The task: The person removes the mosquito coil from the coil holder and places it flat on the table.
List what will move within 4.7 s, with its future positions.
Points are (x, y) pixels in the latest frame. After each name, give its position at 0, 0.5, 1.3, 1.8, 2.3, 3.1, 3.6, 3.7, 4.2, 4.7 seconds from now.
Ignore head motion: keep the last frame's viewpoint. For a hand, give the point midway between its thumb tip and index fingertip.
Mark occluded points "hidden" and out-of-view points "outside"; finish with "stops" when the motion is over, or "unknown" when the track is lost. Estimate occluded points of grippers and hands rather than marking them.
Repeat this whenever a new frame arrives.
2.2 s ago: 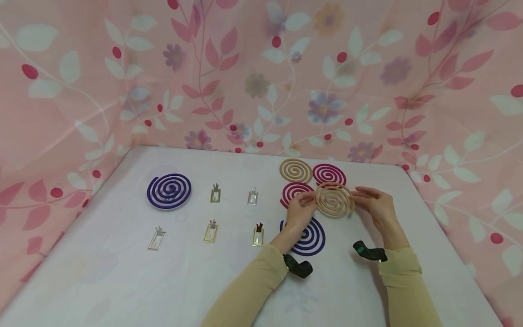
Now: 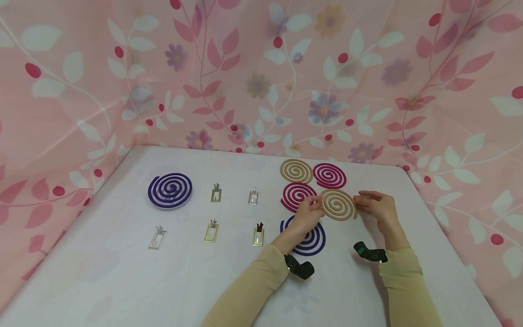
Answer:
left hand: (323, 205) (322, 205) (313, 197) (278, 199) (234, 192) (169, 169) (144, 171) (142, 172) (132, 175) (138, 182)
right hand: (357, 195) (357, 194) (344, 184) (320, 185) (288, 184) (230, 175) (205, 178) (202, 179) (188, 182) (189, 188)

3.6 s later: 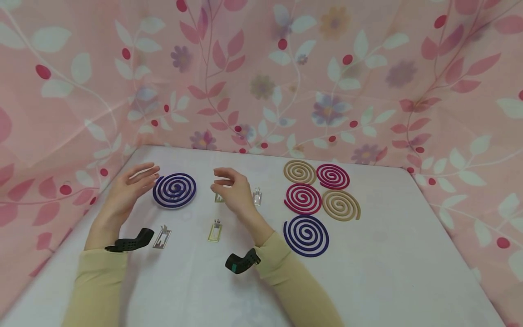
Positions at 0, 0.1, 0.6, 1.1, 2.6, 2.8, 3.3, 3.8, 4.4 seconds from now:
left hand: (150, 171) (147, 172) (138, 175) (143, 181) (150, 185) (151, 183) stops
right hand: (209, 179) (206, 179) (192, 183) (193, 188) (185, 198) (185, 197) (186, 197) (186, 195) (192, 190)

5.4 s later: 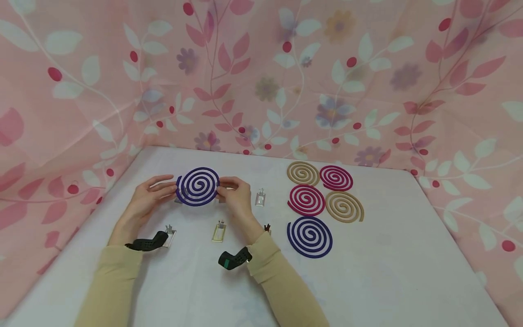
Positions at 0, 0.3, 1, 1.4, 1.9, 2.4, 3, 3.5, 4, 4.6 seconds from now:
purple spiral mosquito coil: (198, 186) (205, 186) (224, 190) (232, 191) (246, 195) (262, 201) (280, 206) (297, 209) (315, 210) (335, 211)
left hand: (171, 182) (179, 183) (198, 185) (206, 186) (220, 190) (237, 196) (257, 200) (274, 203) (291, 203) (310, 204)
right hand: (215, 184) (223, 183) (242, 186) (251, 188) (264, 193) (281, 199) (301, 205) (319, 208) (336, 205) (355, 206)

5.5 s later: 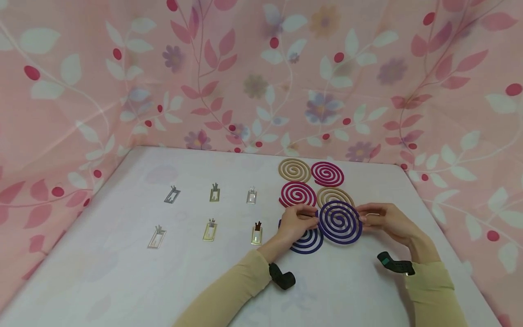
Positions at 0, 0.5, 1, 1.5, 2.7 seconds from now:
purple spiral mosquito coil: (340, 222) (342, 227) (344, 233) (346, 234) (347, 237)

